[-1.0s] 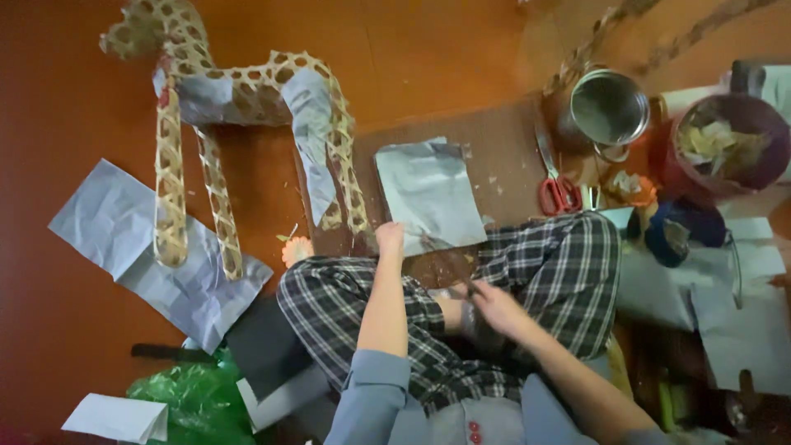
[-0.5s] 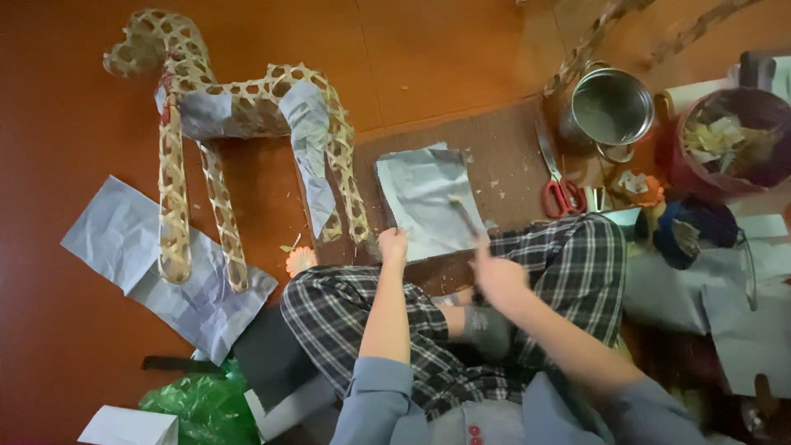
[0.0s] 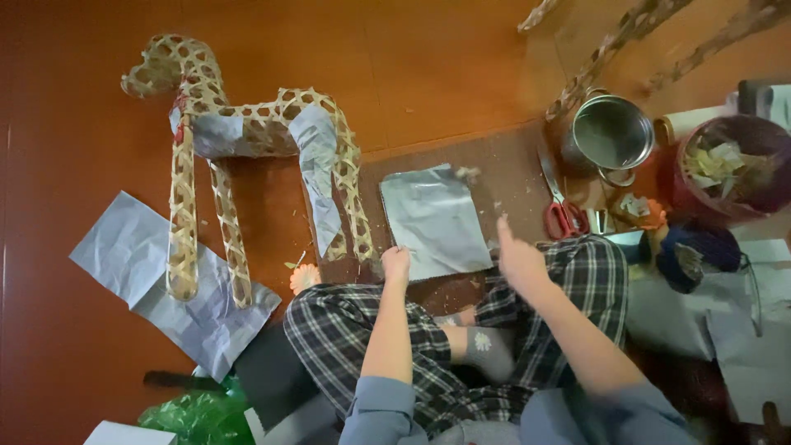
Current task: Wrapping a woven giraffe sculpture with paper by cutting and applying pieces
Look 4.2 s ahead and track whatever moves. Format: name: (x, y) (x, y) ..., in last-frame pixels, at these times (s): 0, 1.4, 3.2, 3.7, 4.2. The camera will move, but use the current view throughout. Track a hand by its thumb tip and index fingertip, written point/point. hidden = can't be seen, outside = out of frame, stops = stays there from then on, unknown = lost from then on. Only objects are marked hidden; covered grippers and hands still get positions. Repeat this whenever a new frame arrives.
woven bamboo giraffe sculpture: (253, 131) (253, 131) (253, 131) (259, 129) (302, 92)
dark-handled glue brush: (487, 198) (479, 267) hidden hidden hidden
left hand: (407, 248)/(408, 251) (411, 262)/(413, 261) (435, 224)/(408, 210) (197, 263)/(173, 263) (304, 129)/(312, 133)
right hand: (507, 259)/(502, 228) (493, 300)/(496, 283) unknown

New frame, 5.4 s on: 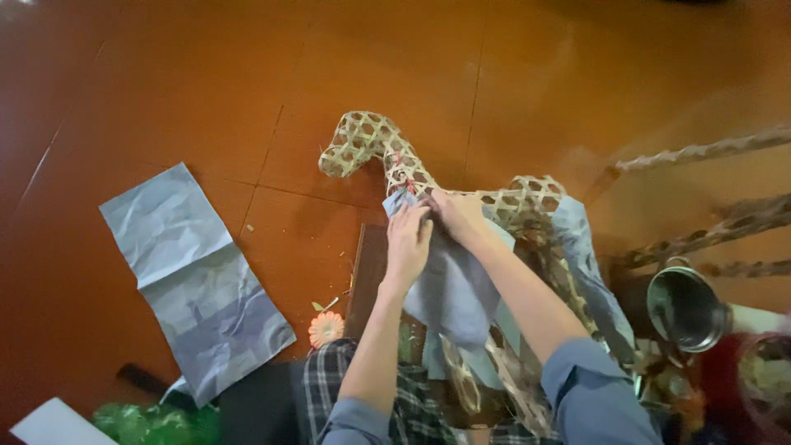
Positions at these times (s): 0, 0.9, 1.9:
woven bamboo giraffe sculpture: (482, 210) (479, 223) (484, 231)
small gray-blue paper sheet: (455, 279) (442, 297) (432, 280)
left hand: (428, 224)/(428, 213) (429, 227)/(435, 203) (441, 235)/(419, 214)
right hand: (432, 202)/(440, 204) (424, 268)/(433, 246) (469, 302)/(429, 298)

